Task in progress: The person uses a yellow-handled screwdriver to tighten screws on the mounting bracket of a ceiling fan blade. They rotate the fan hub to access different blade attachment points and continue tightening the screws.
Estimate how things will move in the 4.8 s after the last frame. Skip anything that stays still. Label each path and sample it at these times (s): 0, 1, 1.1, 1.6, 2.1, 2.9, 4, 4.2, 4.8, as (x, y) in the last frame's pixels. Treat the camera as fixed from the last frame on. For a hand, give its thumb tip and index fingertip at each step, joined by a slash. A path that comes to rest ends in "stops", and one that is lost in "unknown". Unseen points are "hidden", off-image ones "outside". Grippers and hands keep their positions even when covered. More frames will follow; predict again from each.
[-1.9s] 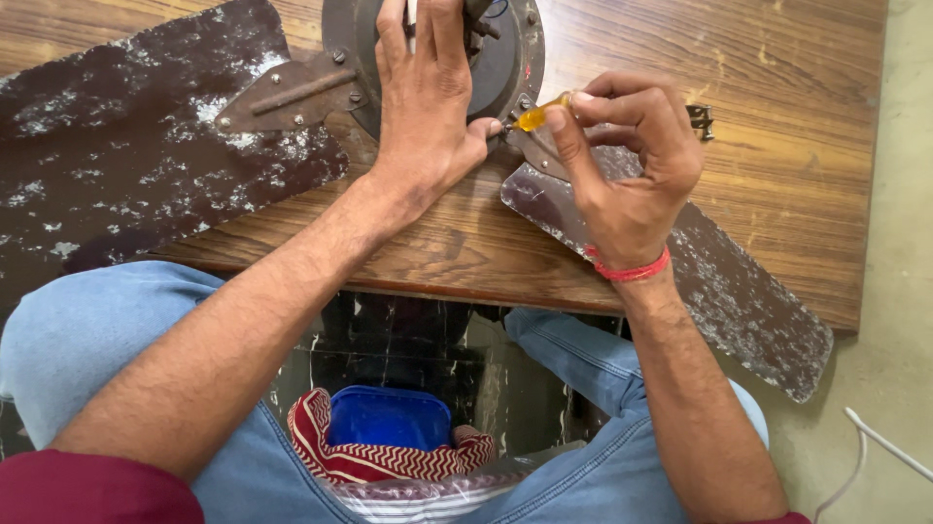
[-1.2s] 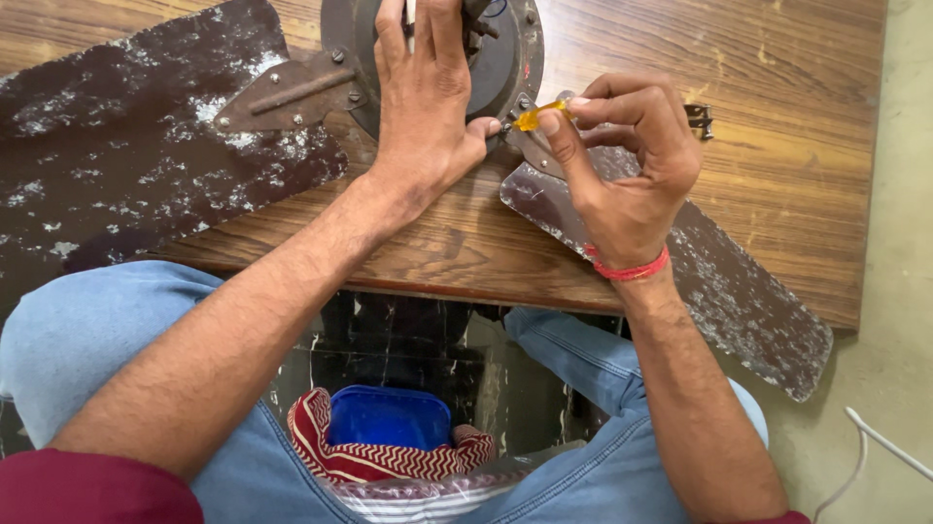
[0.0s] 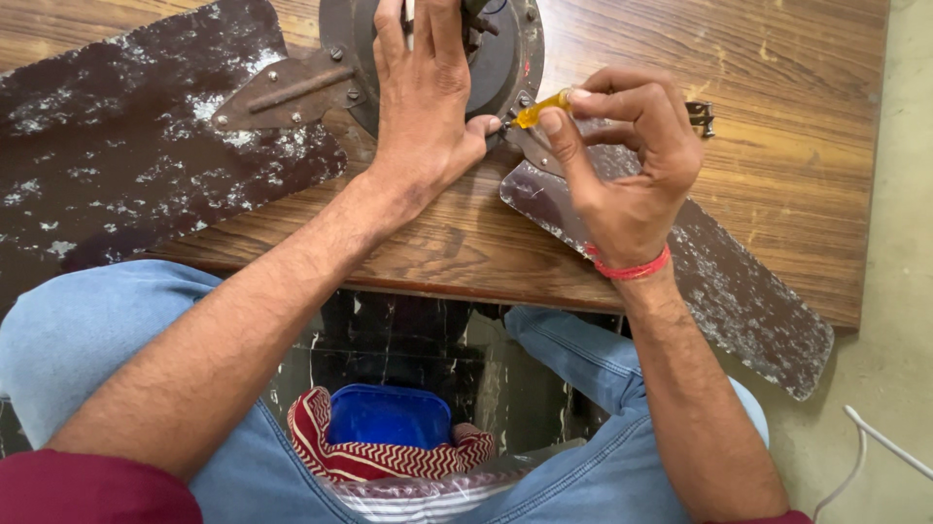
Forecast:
left hand: (494, 118)/outside (494, 115)/outside (494, 115)/outside (494, 116)/outside (497, 115)/outside (493, 114)/outside (488, 113)/outside (488, 105)/outside (481, 18)/outside

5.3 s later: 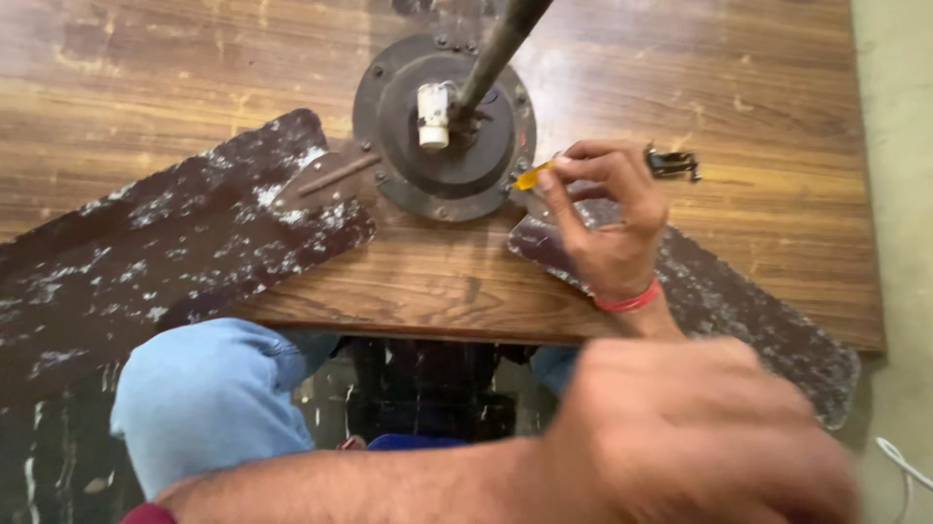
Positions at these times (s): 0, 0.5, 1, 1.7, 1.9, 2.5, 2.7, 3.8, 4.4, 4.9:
yellow-handled screwdriver: (531, 178) (517, 174) (520, 171) (519, 172) (520, 180) (521, 172) (522, 171) (563, 176) (605, 157) (600, 168)
left hand: (809, 503)/(790, 493) (746, 521)/(784, 512) (759, 516)/(786, 505) (744, 516)/(786, 500) (740, 519)/(783, 501) outside/(787, 515) outside/(787, 523) (457, 143)/(471, 61) (440, 138)/(444, 49) (432, 140)/(430, 52)
right hand: (545, 173)/(559, 167) (543, 173)/(552, 170) (541, 172)/(553, 166) (543, 169)/(553, 166) (535, 172)/(552, 171) (545, 169)/(553, 170) (540, 165)/(546, 149) (543, 163)/(557, 143) (587, 117)/(603, 92) (612, 112)/(604, 96)

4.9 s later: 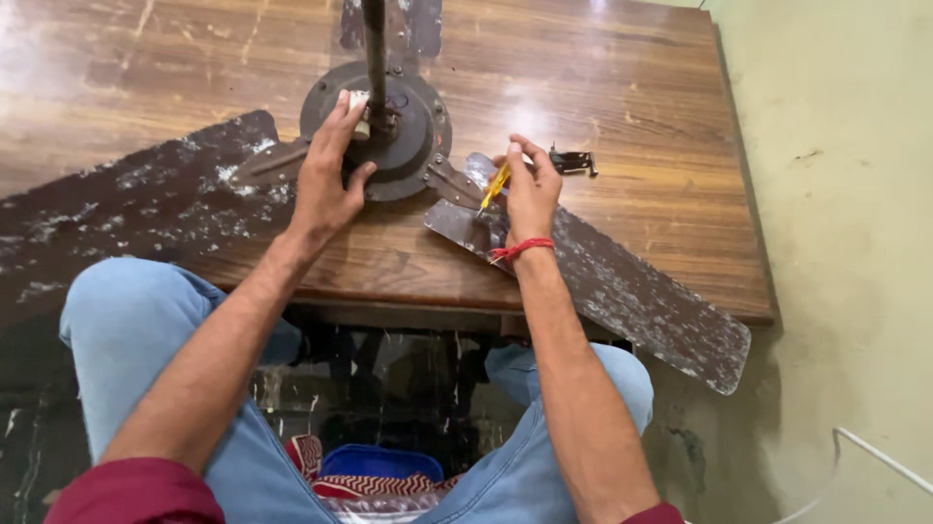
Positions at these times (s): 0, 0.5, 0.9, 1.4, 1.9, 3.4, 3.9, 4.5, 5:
yellow-handled screwdriver: (496, 185) (483, 226) (456, 263) (459, 254) (459, 249) (389, 223) stops
brown three-blade ceiling fan: (376, 131) (364, 137) (353, 146) (350, 142) (351, 142) (375, 104) (358, 107) stops
black metal shackle clamp: (571, 162) (571, 162) (571, 162) (571, 162) (571, 162) (571, 162) (577, 156) (554, 47) outside
left hand: (369, 167)/(359, 100) (364, 165)/(353, 101) (371, 211)/(394, 149) (381, 204)/(391, 173) (385, 237)/(400, 203) (400, 187)/(398, 169) (407, 180)/(394, 170) (365, 29)/outside (385, 3)/outside
right hand: (514, 149)/(510, 138) (492, 176)/(484, 166) (484, 214)/(483, 203) (481, 214)/(480, 203) (477, 204)/(478, 201) (495, 143)/(499, 135) (576, 160)/(574, 139) (562, 45)/(571, 12) outside

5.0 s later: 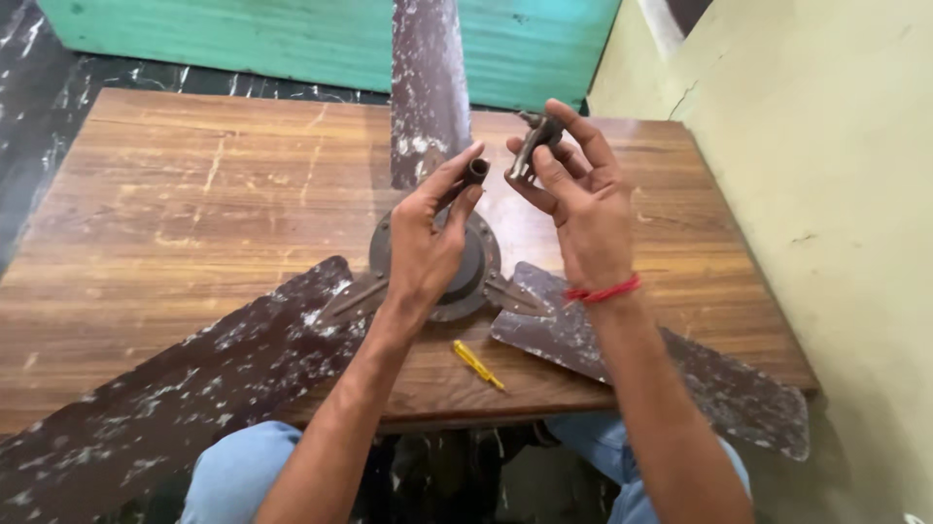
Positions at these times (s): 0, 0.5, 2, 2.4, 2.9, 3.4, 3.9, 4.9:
black metal shackle clamp: (534, 147) (524, 132) (491, 162) (491, 161) (483, 160) (481, 165) (484, 168) (485, 173)
small metal bolt: (626, 267) (626, 267) hidden (635, 265) (583, 167) (503, 205) (499, 205) (496, 209)
left hand: (478, 188)/(477, 139) (487, 196)/(475, 140) (487, 203)/(476, 164) (485, 203)/(476, 165) (478, 203)/(469, 165) (478, 206)/(467, 168) stops
right hand: (542, 155)/(552, 105) (516, 152)/(546, 109) (598, 212)/(600, 197) (630, 270)/(645, 269) (586, 175)/(584, 171) (506, 216)/(509, 204) (503, 211)/(503, 200) (494, 218)/(502, 198)

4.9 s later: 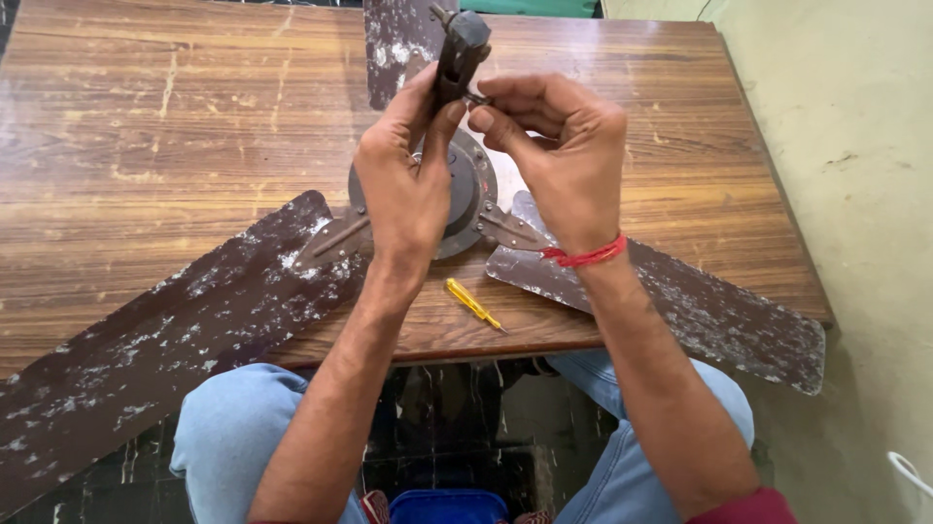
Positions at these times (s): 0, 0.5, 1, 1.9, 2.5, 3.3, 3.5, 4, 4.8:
yellow-handled screwdriver: (472, 304) (472, 304) (472, 304) (472, 304) (472, 304) (460, 296) (488, 284) (478, 184) (468, 196)
black metal shackle clamp: (462, 54) (462, 48) (453, 50) (459, 51) (461, 58) (424, 99) stops
small metal bolt: (477, 99) (472, 92) (464, 89) (463, 94) (451, 110) stops
left hand: (457, 109)/(446, 55) (457, 107)/(441, 52) (452, 108)/(446, 67) (444, 96)/(443, 69) (430, 93)/(441, 69) (482, 221)/(420, 151) (466, 221)/(423, 155) (457, 233)/(428, 154) (457, 231)/(429, 157)
right hand: (476, 116)/(485, 89) (473, 107)/(489, 91) (467, 121)/(468, 92) (468, 88)/(481, 98) (494, 106)/(483, 136) (468, 309)/(461, 290) (490, 287)/(487, 271) (518, 187)/(522, 158) (508, 199)/(507, 174)

